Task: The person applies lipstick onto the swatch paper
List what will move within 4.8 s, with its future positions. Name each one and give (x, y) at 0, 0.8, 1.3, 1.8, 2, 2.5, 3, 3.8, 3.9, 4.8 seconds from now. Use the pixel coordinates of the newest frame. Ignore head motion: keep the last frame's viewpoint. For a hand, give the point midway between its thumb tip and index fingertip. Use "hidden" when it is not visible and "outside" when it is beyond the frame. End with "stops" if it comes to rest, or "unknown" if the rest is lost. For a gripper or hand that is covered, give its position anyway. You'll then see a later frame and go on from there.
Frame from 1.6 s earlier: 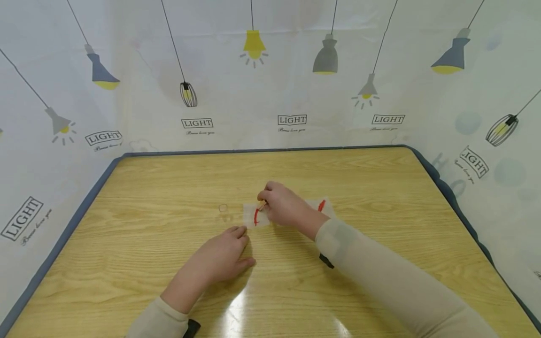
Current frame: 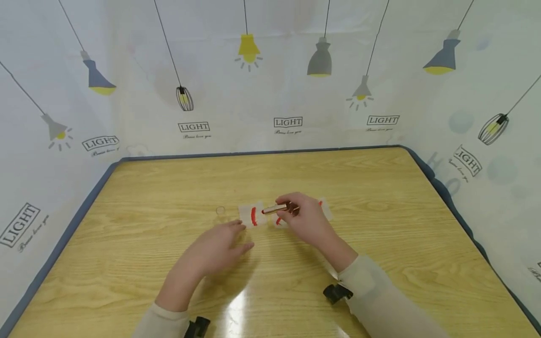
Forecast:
red lipstick in metallic tube: (278, 208) (288, 216) (291, 219) (292, 218) (292, 218) (295, 216) (296, 217) (302, 216) (302, 217) (298, 217)
left hand: (252, 232) (288, 206) (292, 210) (293, 211) (292, 211) (295, 207) (296, 210) (301, 206) (300, 207) (296, 208)
right hand: (276, 206) (292, 214) (297, 218) (296, 219) (297, 218) (300, 217) (300, 217) (305, 215) (305, 216) (301, 216)

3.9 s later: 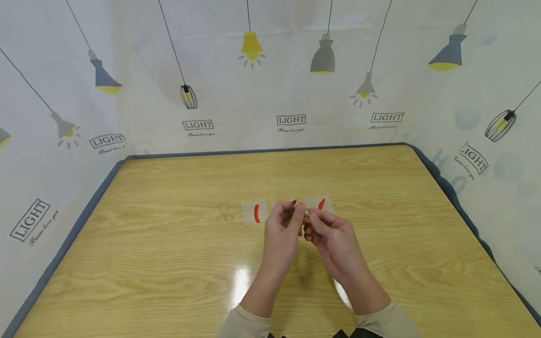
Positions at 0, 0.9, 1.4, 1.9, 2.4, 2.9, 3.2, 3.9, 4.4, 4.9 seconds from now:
red lipstick in metallic tube: (304, 214) (300, 214) (298, 212) (301, 209) (313, 202) (308, 206) (306, 207) (305, 209) (302, 213) (295, 219)
clear plastic lipstick cap: (225, 211) (225, 211) (225, 211) (224, 210) (223, 209) (222, 206) (232, 200) (262, 202) (277, 212) (287, 218)
left hand: (303, 205) (298, 205) (270, 196) (229, 197) (227, 206) (227, 200) (231, 193) (261, 204) (275, 211) (283, 216)
right hand: (307, 213) (303, 213) (304, 211) (308, 208) (320, 200) (315, 203) (313, 204) (312, 206) (309, 207) (298, 214)

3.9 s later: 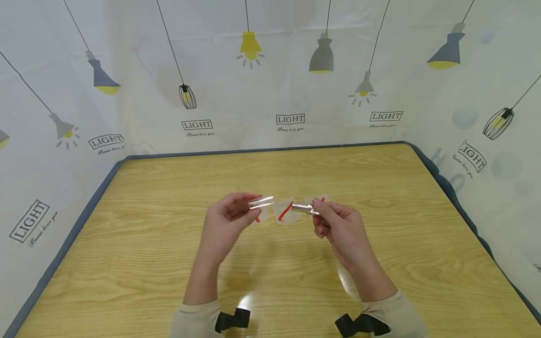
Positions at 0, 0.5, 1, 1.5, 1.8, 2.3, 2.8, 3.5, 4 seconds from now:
red lipstick in metallic tube: (304, 208) (302, 212) (295, 219) (293, 215) (305, 210) (340, 193) (350, 199) (354, 204) (358, 204)
clear plastic lipstick cap: (261, 202) (277, 211) (286, 218) (285, 212) (299, 202) (338, 186) (351, 192) (356, 196) (360, 197)
left hand: (260, 203) (275, 211) (283, 215) (283, 206) (294, 194) (333, 179) (348, 185) (353, 192) (357, 193)
right hand: (311, 205) (308, 207) (298, 213) (297, 216) (306, 217) (334, 199) (343, 202) (345, 207) (350, 210)

